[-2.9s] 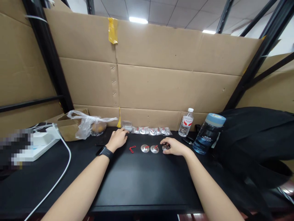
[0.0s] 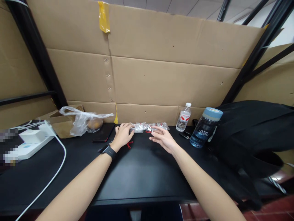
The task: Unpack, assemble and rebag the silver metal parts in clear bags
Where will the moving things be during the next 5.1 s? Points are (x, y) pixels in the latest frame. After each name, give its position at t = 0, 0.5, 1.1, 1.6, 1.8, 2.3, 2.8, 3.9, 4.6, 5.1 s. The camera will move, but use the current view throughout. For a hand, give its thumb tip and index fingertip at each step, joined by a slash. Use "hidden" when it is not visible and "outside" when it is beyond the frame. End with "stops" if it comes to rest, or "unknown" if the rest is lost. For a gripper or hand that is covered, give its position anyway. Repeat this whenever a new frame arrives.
silver metal disc with red cord: (151, 131) (157, 130) (160, 133) (160, 141) (159, 144) (159, 145) (156, 143) (150, 139) (149, 141) (149, 138)
silver metal disc with red cord: (152, 132) (158, 130) (161, 133) (161, 141) (159, 144) (159, 145) (156, 143) (150, 139) (149, 141) (150, 138)
small clear plastic bag: (132, 128) (133, 129) (148, 140) (148, 139) (149, 140) (150, 140) (149, 139) (150, 140) (149, 141) (148, 139)
left hand: (135, 130)/(135, 128) (135, 128)/(136, 129) (143, 144)/(143, 146) (147, 154)/(151, 148) (147, 153)/(151, 149) (142, 148)/(150, 151) (141, 149)/(151, 152) (145, 140)/(145, 141) (144, 142)/(147, 142) (144, 137)/(145, 138)
right hand: (153, 133)/(152, 127) (156, 131)/(156, 125) (157, 138)/(155, 130) (158, 149)/(158, 144) (156, 151)/(158, 146) (156, 153)/(157, 149) (154, 149)/(152, 144) (154, 141)/(154, 141) (154, 144)/(151, 141) (153, 136)/(151, 140)

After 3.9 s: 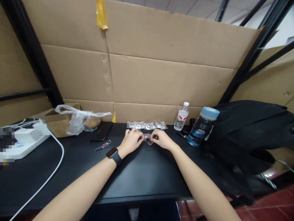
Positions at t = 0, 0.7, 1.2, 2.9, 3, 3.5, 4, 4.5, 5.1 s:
silver metal disc: (162, 142) (162, 142) (162, 142) (162, 142) (162, 142) (162, 142) (161, 141) (159, 137) (148, 133)
short red cord: (128, 143) (128, 143) (128, 143) (128, 143) (128, 143) (128, 143) (128, 143) (131, 141) (140, 133)
small clear plastic bag: (148, 139) (147, 140) (146, 138) (125, 124) (126, 124) (131, 125) (125, 126) stops
left hand: (143, 139)/(143, 140) (142, 141)/(145, 141) (142, 136)/(143, 137) (124, 124)/(121, 122) (125, 124)/(123, 121) (130, 124)/(131, 119) (130, 138)/(132, 138) (132, 139)/(131, 142) (140, 134)/(141, 134)
right hand: (152, 140)/(152, 140) (152, 143)/(149, 140) (151, 135)/(149, 139) (157, 130)/(156, 128) (157, 130)/(156, 128) (158, 138)/(156, 132) (161, 145)/(157, 140) (159, 143)/(155, 136) (146, 139)/(147, 130)

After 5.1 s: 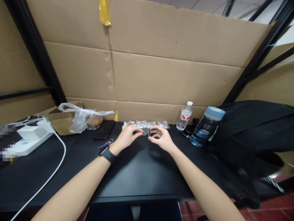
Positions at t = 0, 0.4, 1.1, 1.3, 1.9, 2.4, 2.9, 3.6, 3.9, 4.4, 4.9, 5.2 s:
silver metal disc: (151, 133) (148, 133) (147, 132) (147, 132) (147, 137) (147, 142) (146, 144) stops
silver metal disc: hidden hidden hidden hidden hidden hidden (162, 143) (164, 144) (163, 143) (160, 136) (149, 134) (148, 134)
short red cord: (142, 132) (144, 132) (147, 133) (147, 134) (147, 137) (148, 141) stops
short red cord: hidden hidden hidden hidden hidden hidden (129, 144) (137, 138) (138, 136) (142, 133) (146, 133) (147, 133)
left hand: (143, 133)/(143, 133) (145, 133)/(146, 134) (145, 133)/(146, 133) (145, 134)/(145, 134) (142, 131)/(144, 131) (148, 144)/(148, 142) (125, 143)/(134, 143) (137, 138)/(137, 140) (140, 138)/(139, 137) (143, 135)/(144, 135) (146, 134)/(147, 134) (146, 134)/(147, 134)
right hand: (149, 138)/(149, 130) (147, 140)/(149, 131) (150, 135)/(148, 134) (150, 135)/(148, 135) (150, 137)/(150, 137) (150, 140)/(149, 141) (165, 148)/(159, 138) (165, 149)/(161, 142) (166, 149)/(159, 141) (158, 142)/(156, 134) (147, 140)/(148, 131) (147, 141)/(149, 134)

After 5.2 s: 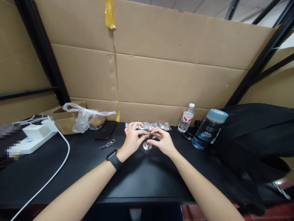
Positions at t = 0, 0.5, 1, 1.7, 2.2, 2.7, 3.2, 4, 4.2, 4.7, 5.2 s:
silver metal disc: (147, 145) (147, 145) (147, 145) (148, 146) (150, 137) (150, 139) (159, 132) (163, 139) (161, 142) (160, 142) (155, 140)
silver metal disc: (150, 135) (150, 135) (149, 139) (144, 139) (147, 136) (148, 138) (158, 132) (162, 139) (161, 141) (160, 142) (155, 140)
short red cord: (148, 144) (148, 144) (149, 144) (150, 143) (151, 136) (151, 140) hidden hidden hidden hidden hidden
short red cord: (148, 134) (150, 134) (150, 140) (143, 136) (145, 136) hidden hidden hidden hidden hidden hidden
small clear plastic bag: (147, 133) (147, 133) (147, 133) (147, 133) (147, 133) (147, 133) (147, 132) (152, 141) (152, 142) (149, 140) (148, 140)
left hand: (147, 135)/(149, 135) (148, 136)/(149, 136) (146, 136)/(149, 135) (143, 137)/(143, 138) (145, 136)/(145, 137) (147, 137)/(148, 137) (148, 142)/(151, 135) (145, 145)/(151, 144) (141, 145)/(154, 145) (151, 154)/(155, 151) (149, 156)/(155, 152)
right hand: (148, 142)/(151, 135) (152, 137)/(151, 137) (152, 141)/(152, 142) (149, 146)/(147, 143) (151, 137)/(151, 137) (150, 138)/(149, 133) (155, 137)/(155, 128) (160, 147)/(156, 138) (160, 149)/(156, 141) (156, 148)/(157, 143) (153, 143)/(154, 138)

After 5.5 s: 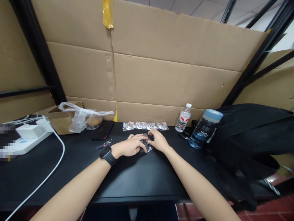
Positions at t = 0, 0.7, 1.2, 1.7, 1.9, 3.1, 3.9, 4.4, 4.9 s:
small clear plastic bag: (147, 144) (145, 137) (144, 140) (146, 139) (145, 141) (139, 132) stops
left hand: (140, 149)/(147, 153) (140, 137)/(139, 138) (140, 139)/(143, 138) (139, 138)/(142, 137) (139, 139)/(142, 133) (141, 140)/(143, 134) (145, 148)/(147, 140) (143, 149)/(145, 141) unknown

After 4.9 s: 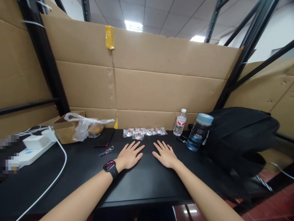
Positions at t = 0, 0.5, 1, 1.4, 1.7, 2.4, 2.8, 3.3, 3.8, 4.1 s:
small clear plastic bag: (138, 136) (138, 136) (138, 136) (138, 136) (138, 136) (139, 137) (142, 141) (142, 147) (147, 137) (149, 134)

